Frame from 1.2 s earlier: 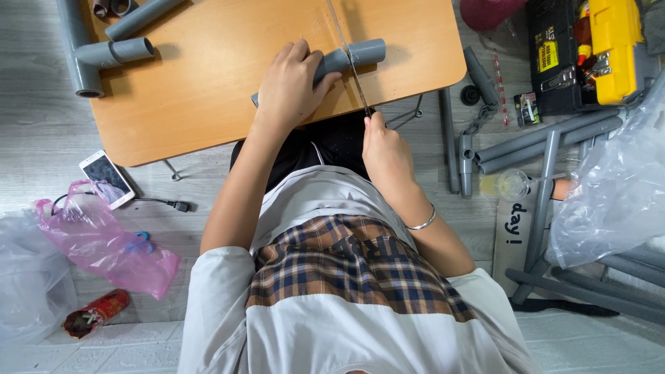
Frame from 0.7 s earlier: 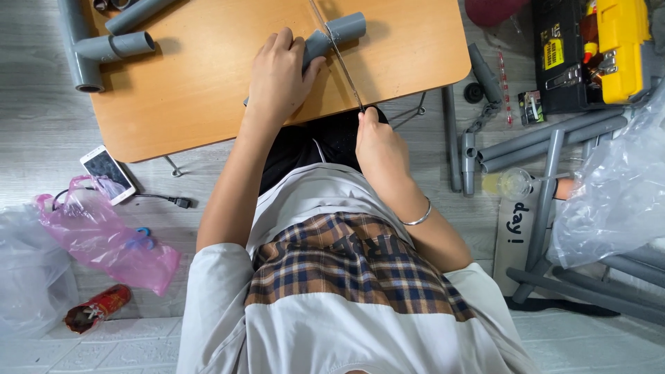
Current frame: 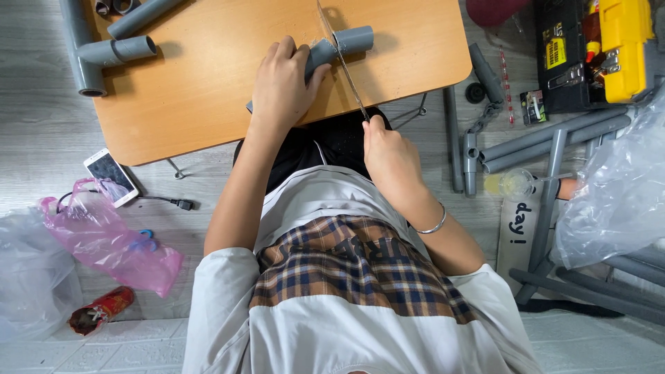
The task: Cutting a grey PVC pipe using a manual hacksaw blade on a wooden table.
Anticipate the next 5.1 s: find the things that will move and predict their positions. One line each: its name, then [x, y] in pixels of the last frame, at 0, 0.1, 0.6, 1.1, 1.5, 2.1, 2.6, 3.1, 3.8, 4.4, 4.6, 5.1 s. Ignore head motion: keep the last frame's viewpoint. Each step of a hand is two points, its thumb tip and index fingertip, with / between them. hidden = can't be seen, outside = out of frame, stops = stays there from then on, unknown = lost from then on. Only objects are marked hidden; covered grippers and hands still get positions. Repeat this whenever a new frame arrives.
long grey PVC pipe: [298, 71] [298, 71] [306, 80] [291, 70] [278, 87] [249, 90] [252, 107] [225, 94] [257, 85] [266, 86] stops
hacksaw blade with black handle: [345, 66] [346, 63] [342, 54] [378, 50] [413, 55] [425, 46] [426, 47] [426, 47] [435, 46] [272, 87] stops
short grey PVC pipe piece: [355, 39] [356, 39] [365, 52] stops
left hand: [325, 65]/[303, 62] [330, 70]/[308, 63] [335, 72]/[311, 66] [314, 73]/[294, 54] [293, 96]/[272, 69] [282, 98]/[276, 76] [273, 120]/[285, 105] [238, 120]/[221, 91] [250, 119]/[237, 88] [258, 102]/[249, 84] [264, 99]/[249, 83] [264, 99]/[249, 83]
right hand: [366, 126]/[376, 137] [366, 118]/[375, 130] [362, 109]/[369, 121] [389, 108]/[387, 119] [418, 110]/[420, 112] [428, 114]/[413, 127] [428, 111]/[414, 126] [425, 112]/[413, 126] [428, 117]/[415, 113] [319, 151]/[315, 146] [320, 151]/[315, 145] [317, 150]/[320, 153]

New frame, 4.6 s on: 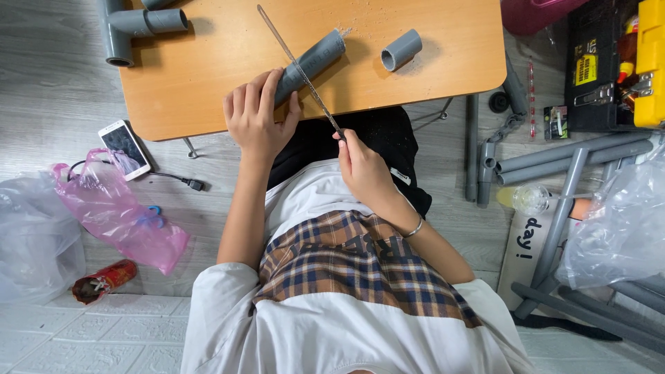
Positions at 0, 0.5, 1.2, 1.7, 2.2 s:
long grey PVC pipe: [296, 75] [296, 73] [297, 77] [296, 77] [259, 56]
hacksaw blade with black handle: [302, 74] [299, 72] [300, 74] [430, 56] [440, 8]
left hand: [293, 89]/[280, 71] [293, 89]/[280, 71] [295, 88]/[279, 72] [296, 88]/[277, 74] [262, 81]/[241, 62]
right hand: [341, 146]/[336, 140] [338, 145]/[341, 149] [339, 146]/[342, 149] [431, 117]/[432, 109] [445, 48]/[457, 38]

